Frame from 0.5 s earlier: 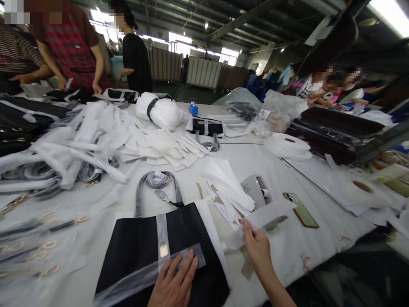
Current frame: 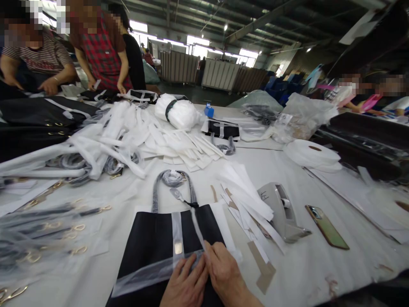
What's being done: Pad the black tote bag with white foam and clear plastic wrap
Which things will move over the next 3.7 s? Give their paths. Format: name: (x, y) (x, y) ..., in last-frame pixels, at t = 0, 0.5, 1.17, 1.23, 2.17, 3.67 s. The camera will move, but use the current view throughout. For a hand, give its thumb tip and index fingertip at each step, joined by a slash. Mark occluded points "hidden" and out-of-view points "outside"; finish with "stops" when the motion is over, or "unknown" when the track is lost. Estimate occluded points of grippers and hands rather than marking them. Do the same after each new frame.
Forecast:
translucent plastic wrap strip: (195, 254) (183, 259) (176, 262) (177, 263) (187, 264) (189, 264)
left hand: (207, 283)/(210, 264) (189, 282)/(197, 271) (169, 272)/(180, 254) (168, 273)/(180, 253) (173, 264)/(178, 246) (193, 276)/(205, 263)
right hand: (208, 254)/(203, 246) (197, 263)/(190, 250) (191, 267)/(182, 253) (191, 267)/(183, 253) unknown

